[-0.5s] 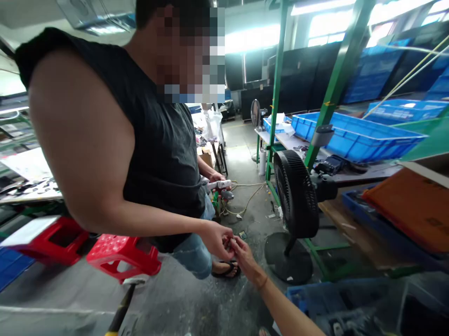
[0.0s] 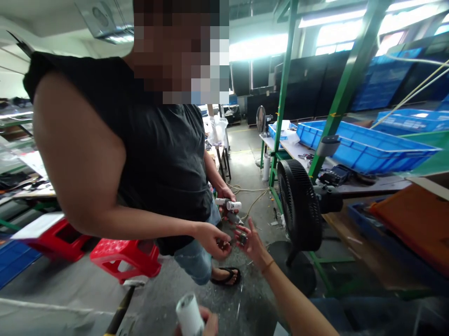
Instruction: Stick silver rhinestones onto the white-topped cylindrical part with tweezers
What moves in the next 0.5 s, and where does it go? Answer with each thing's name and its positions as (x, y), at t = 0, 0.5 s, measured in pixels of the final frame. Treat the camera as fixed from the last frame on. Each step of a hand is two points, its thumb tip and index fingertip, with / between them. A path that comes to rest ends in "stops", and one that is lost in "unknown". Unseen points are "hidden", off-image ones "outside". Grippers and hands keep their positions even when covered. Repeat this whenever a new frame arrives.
right hand: (244, 220)/(236, 225) (242, 214)/(238, 215)

